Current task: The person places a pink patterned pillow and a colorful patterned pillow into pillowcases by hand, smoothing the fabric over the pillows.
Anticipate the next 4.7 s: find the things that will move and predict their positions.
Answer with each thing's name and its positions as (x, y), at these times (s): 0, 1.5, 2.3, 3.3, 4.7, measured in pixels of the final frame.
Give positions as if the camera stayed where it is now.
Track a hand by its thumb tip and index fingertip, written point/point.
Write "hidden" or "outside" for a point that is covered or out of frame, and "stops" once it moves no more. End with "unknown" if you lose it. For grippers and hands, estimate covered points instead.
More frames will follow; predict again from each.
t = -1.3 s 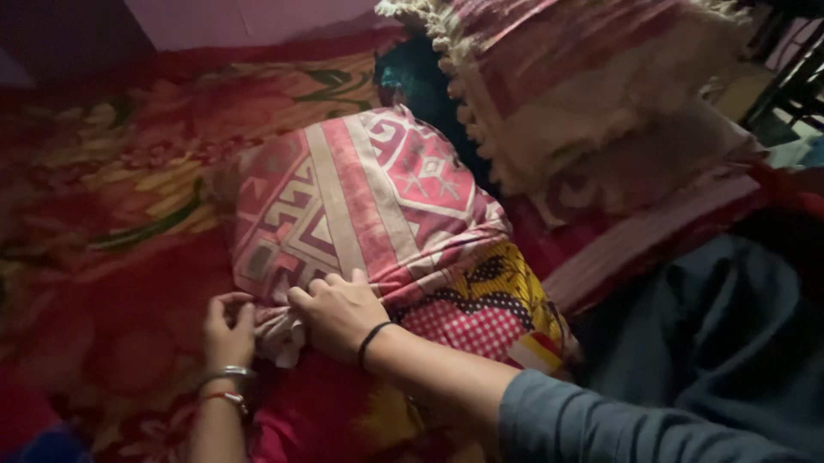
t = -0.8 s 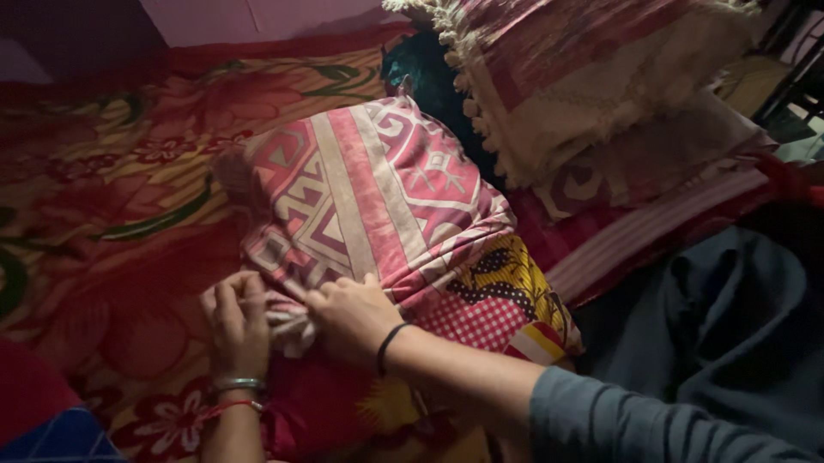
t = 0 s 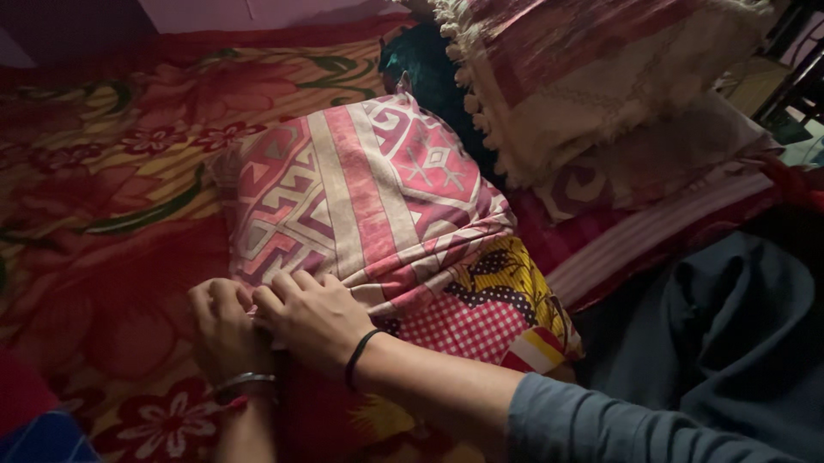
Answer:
pink patterned pillowcase: (360, 206) (337, 225) (293, 98) (336, 147) (334, 147)
colorful patchwork pillow: (431, 328) (400, 353) (366, 244) (390, 248) (412, 242)
left hand: (249, 299)/(238, 299) (242, 322)/(251, 309) (244, 92)/(214, 94) (422, 130)/(399, 157) (398, 116)/(379, 128)
right hand: (266, 322)/(265, 299) (368, 247)/(367, 220) (379, 74)/(400, 64) (435, 163)/(439, 155) (488, 230)/(483, 209)

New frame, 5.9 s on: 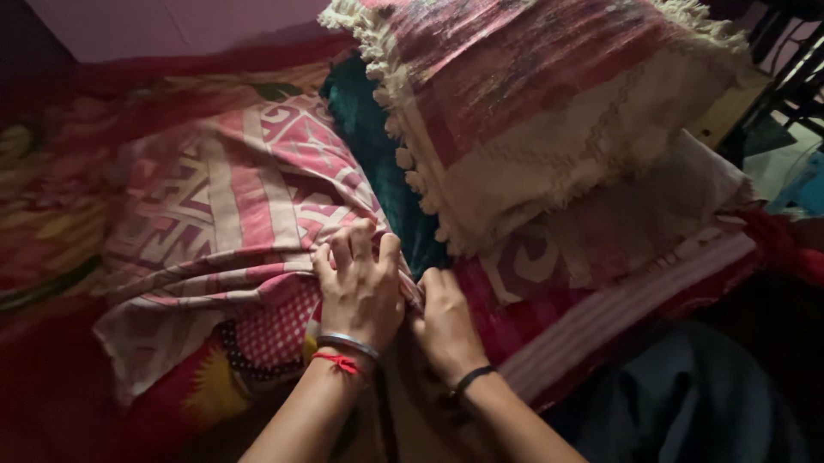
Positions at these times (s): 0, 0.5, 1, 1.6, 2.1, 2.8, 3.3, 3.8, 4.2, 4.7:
pink patterned pillowcase: (238, 225) (244, 231) (240, 235) (227, 245) (225, 257) (227, 253) (216, 259) (240, 258) (177, 270) (30, 83)
colorful patchwork pillow: (264, 347) (277, 355) (226, 382) (216, 408) (242, 407) (228, 398) (223, 398) (124, 438) (70, 422) (335, 241)
left hand: (391, 277)/(387, 242) (406, 287)/(406, 278) (360, 278)/(330, 263) (354, 317)/(318, 316) (202, 347)/(152, 336) (112, 381)/(101, 348) (86, 365)/(76, 363) (113, 386)/(112, 373) (130, 319)/(132, 306) outside
right hand: (411, 299)/(419, 288) (430, 347)/(435, 318) (387, 319)/(372, 274) (364, 313)/(363, 304) (308, 361)/(272, 311) outside/(131, 427) outside/(81, 432) outside/(69, 434) outside/(36, 355) (378, 204)/(377, 171)

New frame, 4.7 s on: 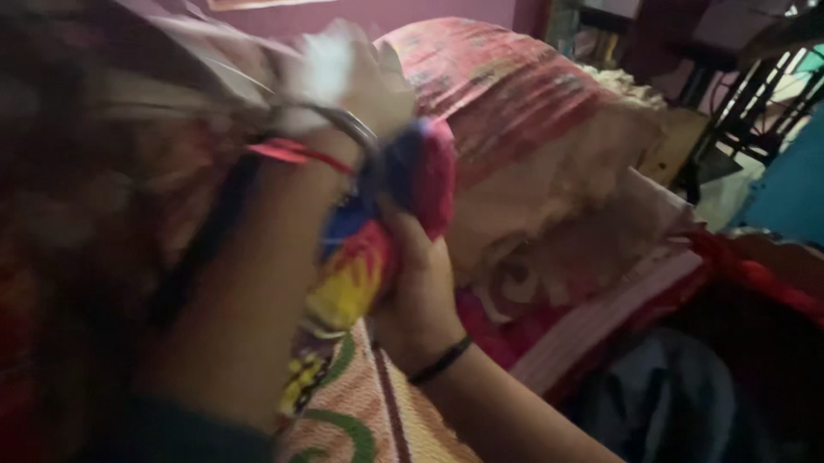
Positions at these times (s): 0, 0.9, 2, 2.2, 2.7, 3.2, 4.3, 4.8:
pink patterned pillowcase: (154, 141) (368, 223) (388, 214) (377, 223) (354, 228) (357, 234) (310, 249) (305, 254)
colorful patchwork pillow: (354, 251) (459, 280) (482, 285) (454, 295) (439, 336) (438, 320) (441, 293) (446, 288)
left hand: (380, 58)/(348, 61) (462, 224)/(444, 204) (497, 222)/(460, 210) (418, 258)/(404, 245) (426, 314)/(417, 313) (392, 310)/(363, 304) (311, 351)/(326, 352) (259, 304)/(256, 327)
right hand: (391, 217)/(388, 196) (484, 259)/(494, 228) (491, 255)/(507, 225) (477, 259)/(488, 206) (431, 265)/(434, 261) (445, 263)/(440, 257) (350, 342)/(348, 328) (337, 335)/(337, 317)

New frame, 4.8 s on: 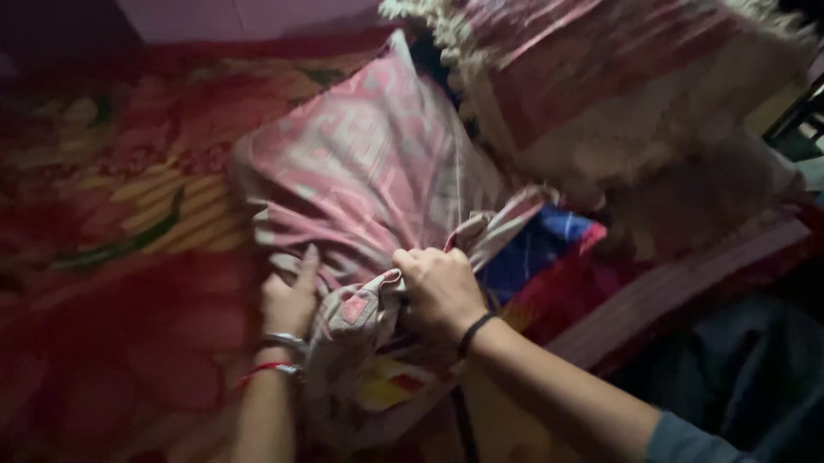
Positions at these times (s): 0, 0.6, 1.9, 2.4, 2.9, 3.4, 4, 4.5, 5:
pink patterned pillowcase: (367, 199) (327, 221) (323, 224) (333, 226) (324, 269) (329, 269) (330, 279) (342, 295) (345, 299)
colorful patchwork pillow: (521, 257) (454, 317) (433, 323) (437, 313) (467, 325) (478, 321) (515, 319) hidden hidden
left hand: (314, 247)/(307, 270) (199, 311)/(205, 322) (188, 332)/(191, 337) (197, 342)/(178, 364) (244, 443)/(244, 446) (260, 442)/outside (357, 412)/(323, 376) (437, 440)/(429, 415) (487, 337)/(445, 330)
right hand: (396, 293)/(398, 273) (335, 316)/(329, 296) (259, 383)/(227, 333) (259, 375)/(237, 330) (321, 415)/(295, 396) (331, 452)/(326, 436) (412, 359)/(384, 317) (441, 406)/(456, 405) (488, 315)/(503, 281)

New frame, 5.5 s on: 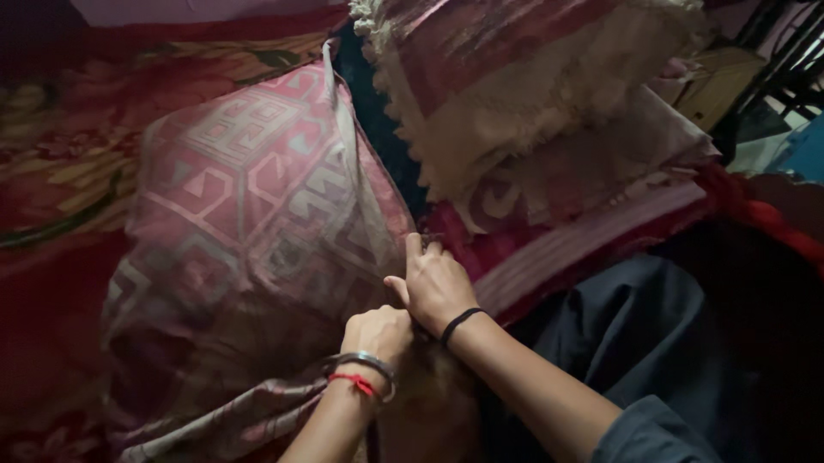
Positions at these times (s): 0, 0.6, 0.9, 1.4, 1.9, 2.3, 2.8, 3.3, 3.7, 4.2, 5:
pink patterned pillowcase: (257, 251) (255, 250) (268, 226) (276, 196) (297, 294) (318, 306) (315, 280) (323, 298) (325, 285) (308, 284) (249, 236)
left hand: (404, 323)/(399, 330) (389, 318)/(382, 320) (201, 204)/(185, 211) (189, 204)/(156, 200) (119, 185)/(107, 200) (180, 85)/(106, 4) (291, 172)/(269, 148) (312, 198)/(279, 172) (309, 251)/(274, 221) (295, 253)/(263, 254) (137, 61)/outside
right hand: (387, 281)/(417, 245) (392, 283)/(416, 252) (346, 191)/(361, 167) (332, 152)/(346, 133) (382, 178)/(384, 170) (252, 63)/(248, 28) (319, 176)/(320, 150) (317, 200)/(326, 173) (312, 267)/(329, 215) (304, 253)/(329, 230) (216, 126)/(216, 103)

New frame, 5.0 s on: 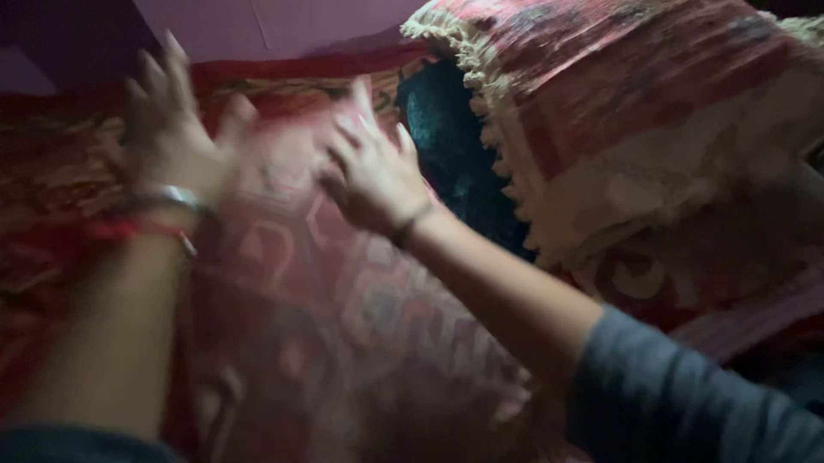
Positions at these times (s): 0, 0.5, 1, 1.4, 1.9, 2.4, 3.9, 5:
pink patterned pillowcase: (341, 302) (354, 315) (363, 397) (343, 343) (331, 238) (248, 191) (260, 225) (224, 235)
left hand: (247, 109)/(163, 38) (332, 317)/(285, 284) (287, 401)/(185, 408) (234, 314)/(162, 311) (218, 234)/(157, 189) (132, 15)/outside (55, 341)/(112, 330) outside
right hand: (320, 180)/(320, 154) (357, 311)/(363, 265) (391, 361)/(428, 301) (394, 261)/(419, 221) (388, 183)/(400, 149) (283, 92)/(304, 32) (390, 249)/(420, 234) outside

